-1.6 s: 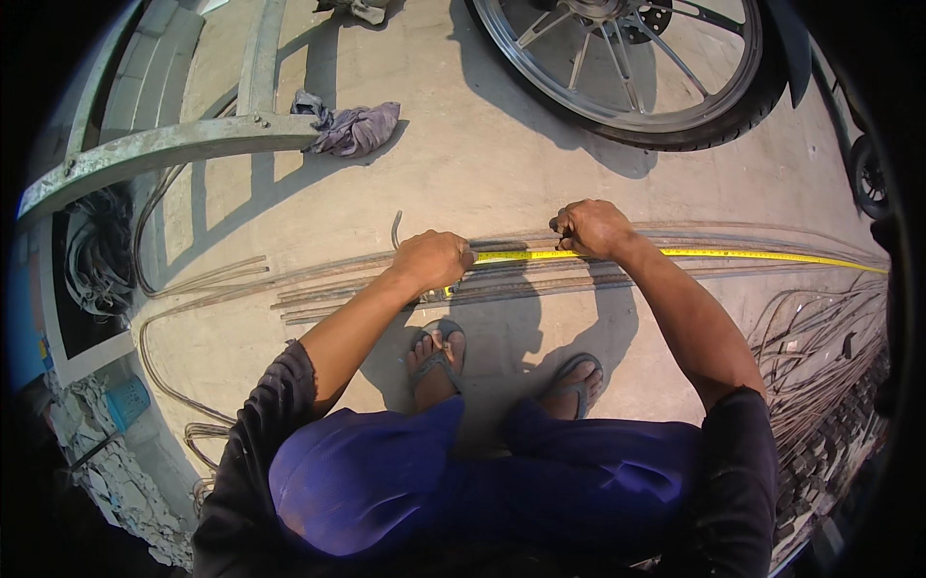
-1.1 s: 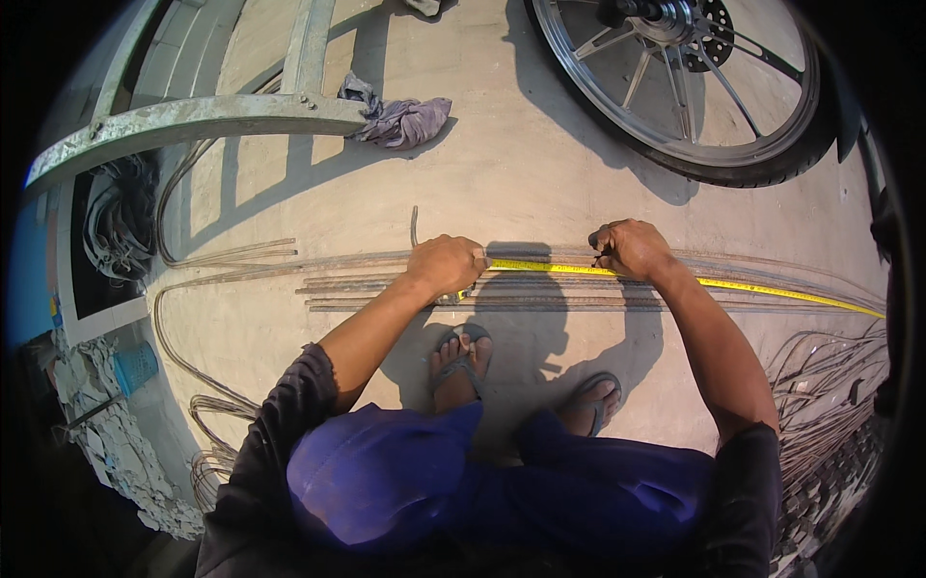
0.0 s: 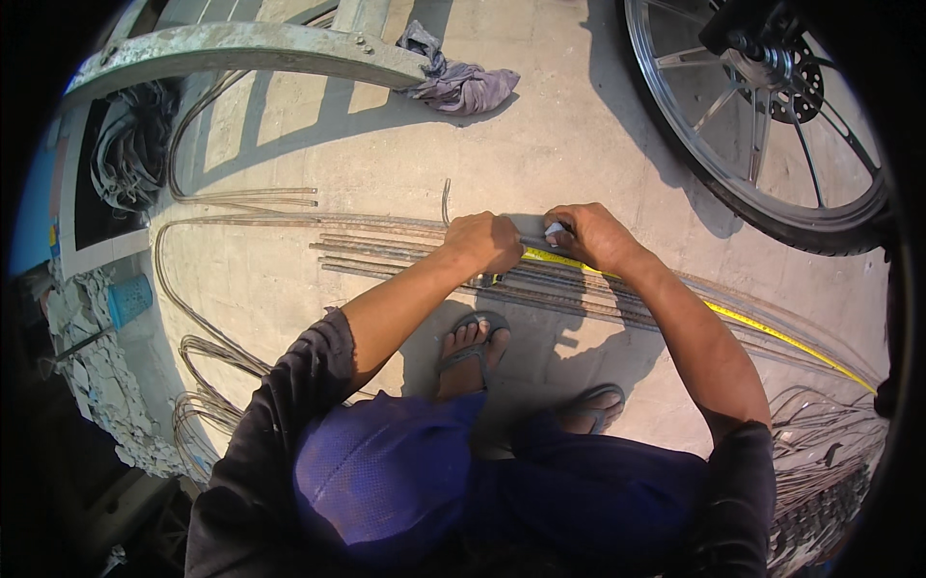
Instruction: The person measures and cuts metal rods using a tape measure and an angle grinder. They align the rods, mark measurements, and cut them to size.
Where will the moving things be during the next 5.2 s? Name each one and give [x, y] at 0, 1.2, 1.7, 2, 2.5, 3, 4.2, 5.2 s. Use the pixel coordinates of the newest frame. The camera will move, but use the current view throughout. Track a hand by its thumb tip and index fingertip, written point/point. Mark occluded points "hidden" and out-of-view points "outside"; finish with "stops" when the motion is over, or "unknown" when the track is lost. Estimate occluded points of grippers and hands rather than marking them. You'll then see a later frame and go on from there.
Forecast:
yellow and black tape measure: [488, 276] [481, 273] [481, 273] [480, 273] [481, 280] [492, 294] [484, 282] [452, 293]
white chalk lump: [554, 231] [552, 227] [553, 230] [551, 235] [572, 233] [552, 258] [591, 337] [592, 376]
left hand: [517, 247]/[502, 250] [516, 247]/[501, 250] [515, 250]/[501, 247] [516, 249]/[500, 245] [517, 253]/[504, 252] [511, 283]/[499, 283] [513, 251]/[498, 254] [482, 300]/[471, 302]
right hand: [553, 237]/[551, 228] [558, 234]/[554, 225] [555, 233]/[554, 226] [556, 240]/[553, 229] [568, 233]/[574, 224] [550, 270]/[567, 258] [594, 348]/[606, 336] [734, 343]/[724, 333]

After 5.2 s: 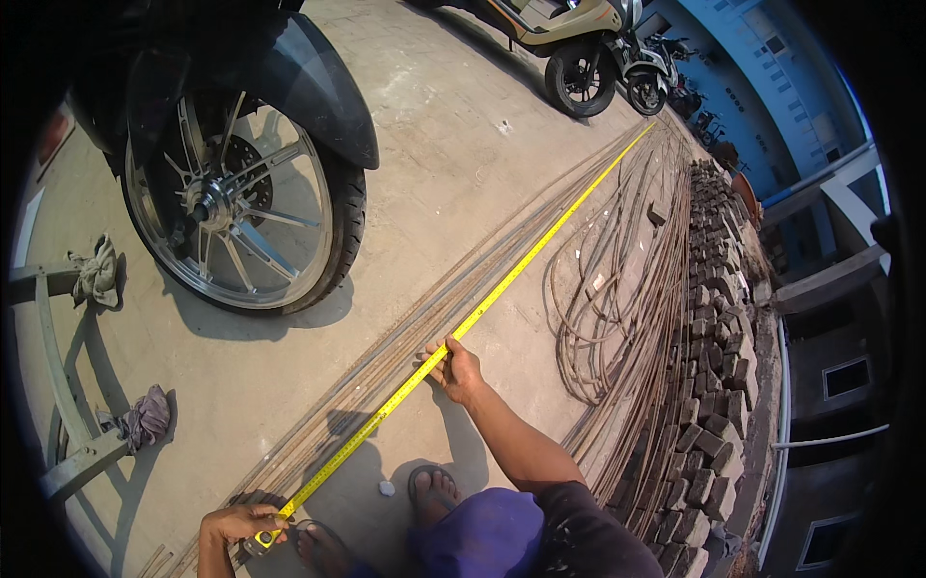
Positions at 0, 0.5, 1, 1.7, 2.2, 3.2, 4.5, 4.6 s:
yellow and black tape measure: [260, 540] [302, 531] [326, 527] [327, 523] [322, 525] [320, 516] [207, 419] [207, 419]
left hand: [284, 525]/[287, 530] [325, 530]/[337, 524] [350, 523]/[367, 508] [353, 514]/[365, 506] [350, 517]/[357, 513] [350, 514]/[353, 493] outside outside
right hand: [451, 336]/[438, 342] [505, 321]/[493, 324] [526, 302]/[516, 304] [497, 332]/[483, 336] [505, 328]/[491, 334] [441, 367]/[430, 381] [397, 466]/[378, 451] [384, 460]/[367, 446]

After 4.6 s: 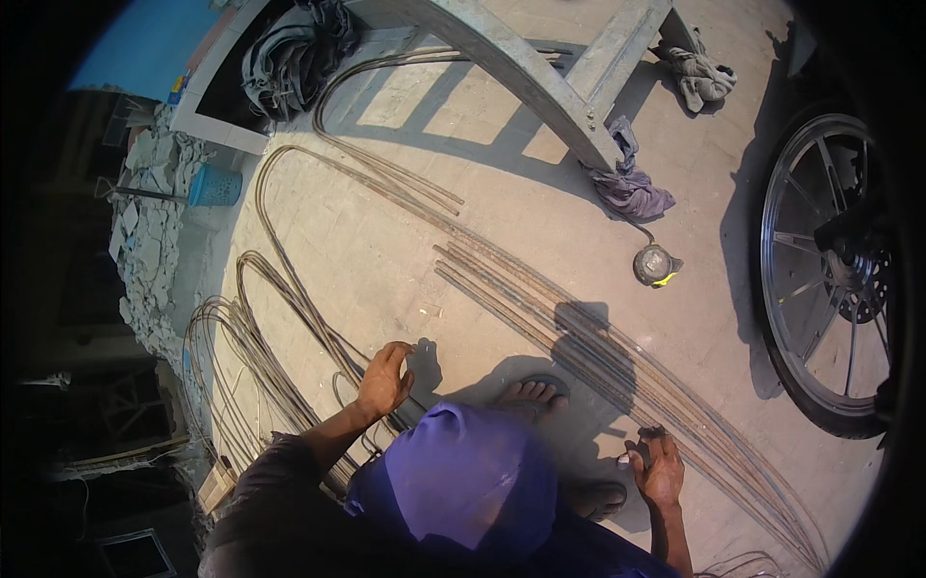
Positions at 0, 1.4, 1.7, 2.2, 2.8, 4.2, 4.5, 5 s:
left hand: [424, 371]/[425, 347] [545, 317]/[569, 301] [548, 317]/[569, 303] [554, 312]/[575, 300] [555, 305]/[570, 297] [562, 282]/[577, 263] [548, 270]/[560, 250] [511, 264]/[521, 244]
right hand: [635, 458]/[647, 439] [632, 485]/[629, 483] [573, 484]/[574, 483] [538, 513]/[533, 514] [425, 472]/[418, 467] [543, 381]/[588, 356] [481, 391]/[522, 363] [458, 384]/[490, 353]

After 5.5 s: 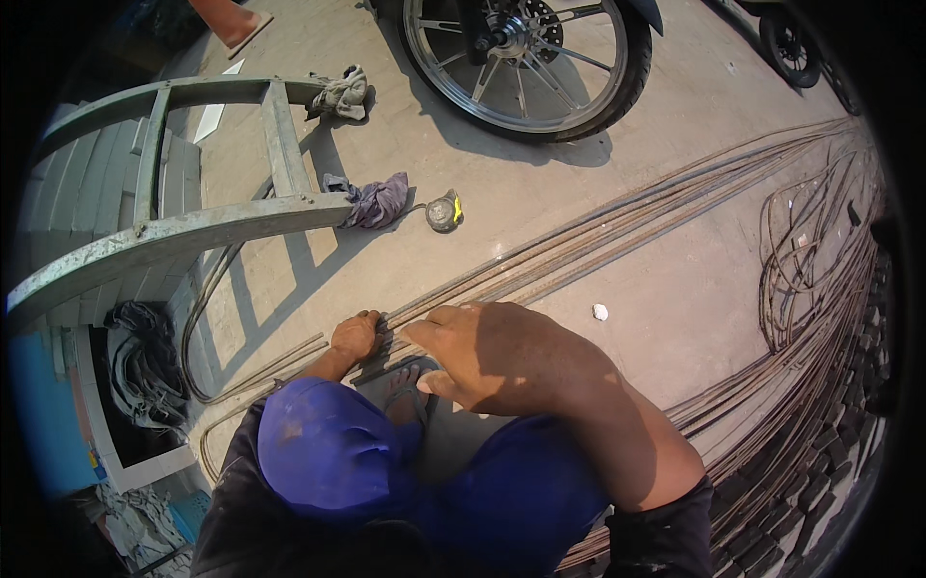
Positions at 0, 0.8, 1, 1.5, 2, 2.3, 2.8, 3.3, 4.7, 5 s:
teal angle grinder: hidden hidden hidden hidden [568, 515] [574, 512] [653, 491] [647, 490] [655, 500] [655, 500]
left hand: [379, 339]/[379, 318] [329, 296]/[341, 299] [344, 330]/[344, 323] [406, 325]/[405, 303] [394, 315]/[393, 296] [392, 315]/[390, 295] [392, 317]/[387, 294] [398, 321]/[394, 295] [393, 317]/[386, 298] [396, 322]/[387, 302]
right hand: [431, 384]/[423, 334] [587, 334]/[594, 303] [621, 391]/[633, 377] [570, 485]/[563, 486] [538, 510]/[541, 528] [554, 504]/[561, 521] [632, 479]/[637, 489] [627, 489]/[639, 501] [516, 213]/[519, 205] [538, 226]/[536, 220]

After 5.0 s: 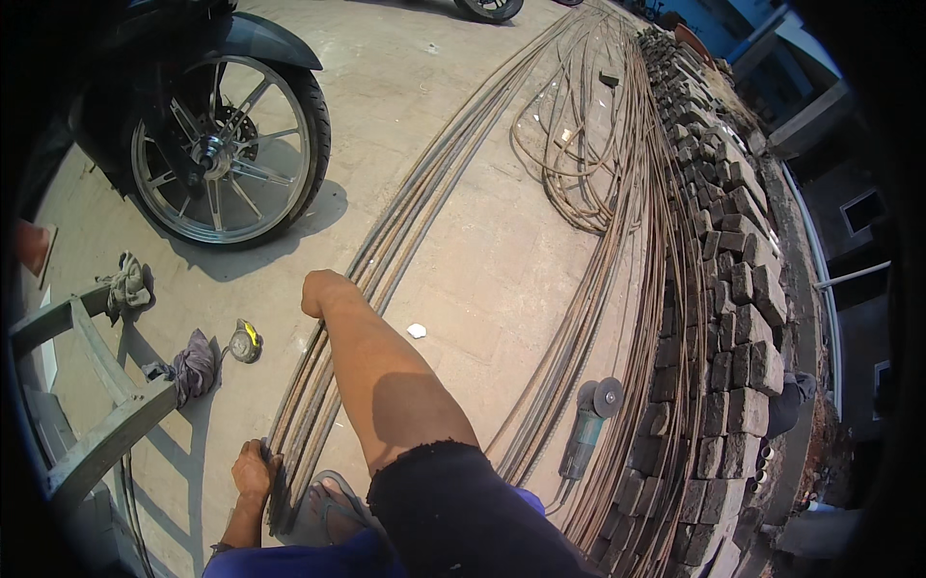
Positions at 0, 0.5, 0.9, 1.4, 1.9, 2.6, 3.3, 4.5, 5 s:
pair of long bent steel rods: [357, 263] [357, 263] [357, 263] [357, 263] [313, 358] [325, 353] [320, 354] [368, 271] [368, 271]
left hand: [278, 460]/[260, 449] [281, 459]/[267, 451] [280, 459]/[268, 451] [282, 458]/[272, 446] [279, 455]/[275, 448] [294, 436]/[292, 434] [297, 436]/[293, 434] [273, 434]/[264, 425] [271, 441]/[265, 434]
right hand: [319, 303]/[317, 299] [399, 285]/[407, 288] [416, 280]/[416, 283] [420, 272]/[420, 276] [457, 276]/[461, 277] [486, 264]/[487, 266] [463, 266]/[465, 267] [546, 365]/[546, 359] [626, 524]/[629, 519]

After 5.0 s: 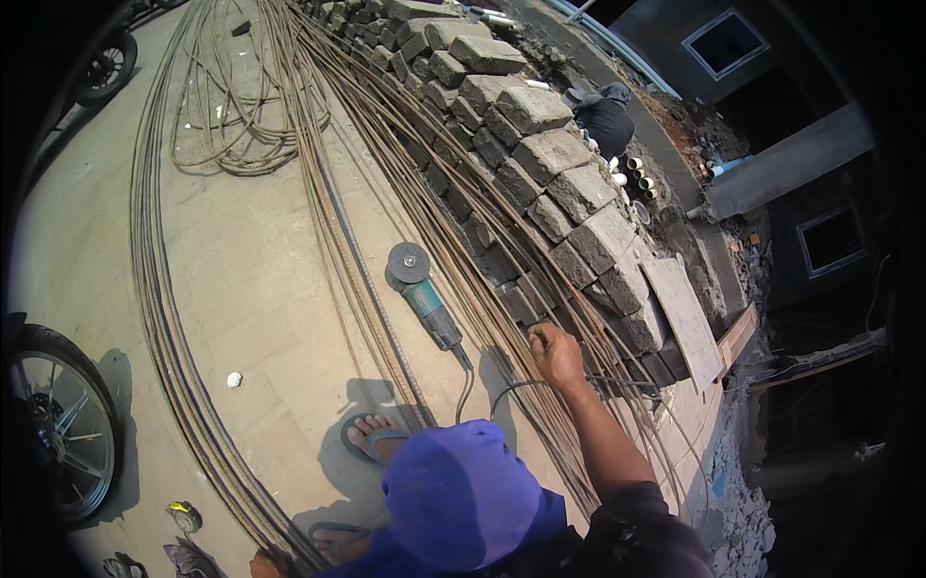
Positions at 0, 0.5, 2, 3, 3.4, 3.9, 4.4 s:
grey concrete paving block: hidden [530, 101] [241, 349] [271, 439] [232, 492] stops
pair of long bent steel rods: [162, 390] [162, 390] [206, 479] [210, 513] [207, 512] [201, 502] [193, 482]
left hand: [278, 550]/[271, 551] [292, 554]/[281, 558] [292, 555]/[282, 555] [296, 574]/[290, 576] [295, 573]/[291, 576] [293, 565]/[290, 568] [236, 537]/[227, 539]
right hand: [536, 336]/[535, 329] [518, 101]/[559, 103] [251, 322]/[222, 263] [306, 440]/[257, 416] [266, 496]/[221, 476] [315, 448]/[295, 439] [431, 309]/[446, 292]

